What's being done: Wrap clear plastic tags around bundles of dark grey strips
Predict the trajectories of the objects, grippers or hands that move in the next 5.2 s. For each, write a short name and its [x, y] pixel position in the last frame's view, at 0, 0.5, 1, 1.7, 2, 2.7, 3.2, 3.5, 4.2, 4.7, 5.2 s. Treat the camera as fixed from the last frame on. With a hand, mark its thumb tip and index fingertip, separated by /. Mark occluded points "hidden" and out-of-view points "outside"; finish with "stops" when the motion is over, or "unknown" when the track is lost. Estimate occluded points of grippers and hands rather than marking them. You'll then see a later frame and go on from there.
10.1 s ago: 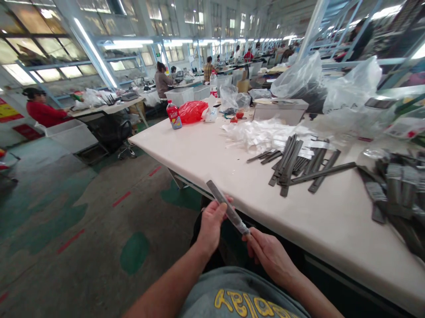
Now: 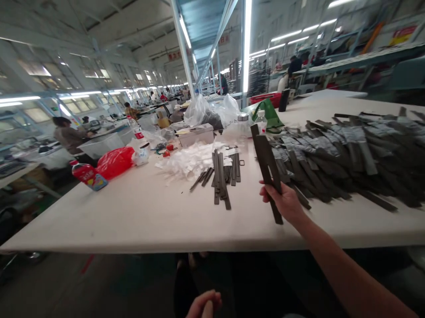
dark grey strip: [266, 175] [247, 174] [246, 174] [247, 176] [247, 182] [253, 177] [250, 178] [249, 176] [212, 194] [206, 253] [192, 273]
dark grey strip: [272, 168] [254, 174] [252, 175] [253, 174] [251, 183] [255, 176] [252, 176] [253, 176] [219, 196] [216, 245] [200, 267]
clear plastic tag: hidden hidden hidden [203, 179] [222, 191] [245, 187] [243, 187] [242, 189] [219, 215] [139, 245] [132, 260]
right hand: [265, 184]/[260, 182] [246, 176]/[246, 178] [247, 176]/[248, 183] [246, 176]/[248, 180] [243, 188]/[238, 186] [244, 180]/[248, 182] [245, 180]/[248, 182] [244, 180]/[247, 182] [219, 208]/[214, 204] [221, 270]/[223, 280] [209, 289]/[220, 292]

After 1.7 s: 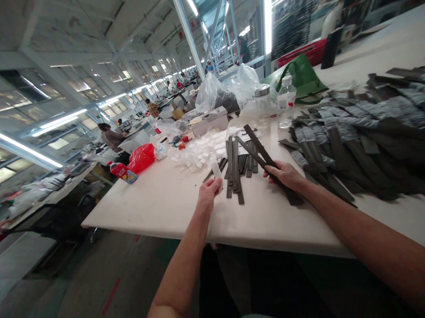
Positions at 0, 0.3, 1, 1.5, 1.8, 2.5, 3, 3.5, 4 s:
dark grey strip: [264, 166] [262, 174] [271, 167] [269, 167] [267, 166] [220, 189] [217, 246] [206, 261] [206, 263]
dark grey strip: [271, 164] [267, 176] [274, 167] [271, 166] [271, 167] [226, 193] [224, 243] [210, 261] [212, 263]
clear plastic tag: [216, 170] [237, 182] [266, 176] [265, 176] [263, 178] [235, 207] [161, 231] [159, 241] [160, 242]
left hand: [221, 178]/[220, 184] [243, 194]/[241, 202] [245, 215]/[246, 215] [187, 207]/[182, 201] [184, 193]/[187, 202] [226, 226]/[231, 227] [141, 253]/[149, 248] [140, 271]/[148, 264] [140, 272]/[149, 263]
right hand: [261, 168]/[265, 171] [256, 182]/[252, 179] [259, 172]/[265, 174] [262, 171]/[265, 174] [260, 172]/[264, 174] [225, 207]/[222, 201] [227, 269]/[232, 277] [217, 283]/[230, 287] [216, 282]/[230, 288]

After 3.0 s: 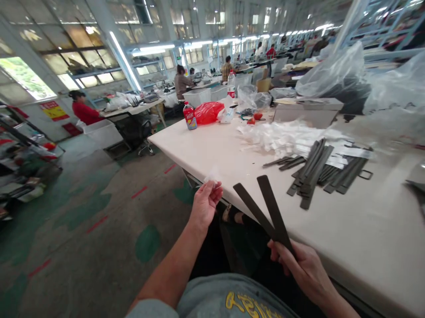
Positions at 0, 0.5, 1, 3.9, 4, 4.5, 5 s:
dark grey strip: [264, 222] [245, 223] [244, 225] hidden hidden [394, 205] [394, 205]
dark grey strip: [278, 224] [252, 226] [251, 229] hidden outside [369, 211] [366, 212]
clear plastic tag: [214, 178] [208, 184] [208, 185] hidden hidden [402, 190] [402, 190]
left hand: [212, 182]/[213, 184] [206, 193]/[209, 193] [205, 193]/[208, 193] [268, 241]/[267, 242] [272, 238]/[271, 239] [253, 164]/[252, 166] unknown
right hand: [276, 243]/[269, 250] [255, 244]/[261, 254] [252, 242]/[258, 254] unknown

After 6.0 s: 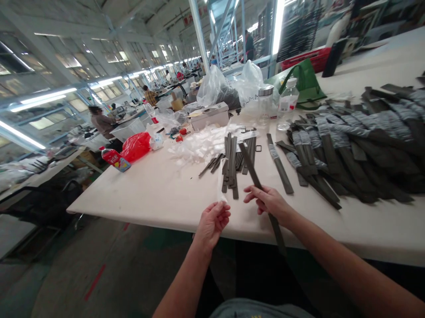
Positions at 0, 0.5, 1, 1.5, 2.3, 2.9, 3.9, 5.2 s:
dark grey strip: [260, 193] [237, 190] [231, 203] [255, 197] [255, 230] [252, 233] [240, 226] [237, 210]
clear plastic tag: [221, 194] [237, 221] [244, 230] [235, 213] [228, 197] [227, 197] [249, 239] [242, 215]
left hand: [223, 203]/[223, 204] [236, 229]/[239, 231] [242, 227]/[248, 233] [239, 217]/[241, 220] [225, 197]/[228, 198] [229, 199]/[229, 199] [229, 210]/[233, 207] [249, 226]/[251, 225]
right hand: [249, 186]/[246, 190] [235, 215]/[234, 208] [244, 220]/[240, 219] [260, 214]/[253, 210] [267, 251]/[271, 265] [263, 252]/[266, 264] [252, 245]/[256, 262] [256, 239]/[252, 251]

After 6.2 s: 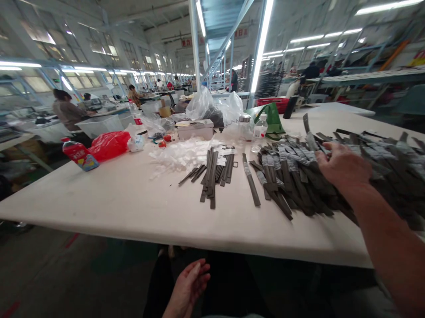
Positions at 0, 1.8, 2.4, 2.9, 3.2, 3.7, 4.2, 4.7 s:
bundle of dark grey strips: [210, 176] [245, 190] [285, 124] [254, 159] [249, 165] [246, 178] [244, 178] [244, 185]
clear plastic tag: hidden hidden hidden hidden hidden hidden [184, 165] [204, 170]
left hand: [200, 262]/[202, 261] [204, 266]/[208, 267] [212, 256]/[217, 258] [208, 266]/[212, 267] [199, 244]/[202, 244] [185, 174]/[185, 176] [185, 159]/[185, 164] [200, 178]/[201, 179]
right hand: [315, 149]/[324, 144] [239, 177]/[237, 176] [263, 124]/[269, 120] [242, 165]/[243, 163] [240, 164]/[238, 165] [238, 174]/[237, 174] [236, 175]/[234, 175] [235, 178]/[233, 179]

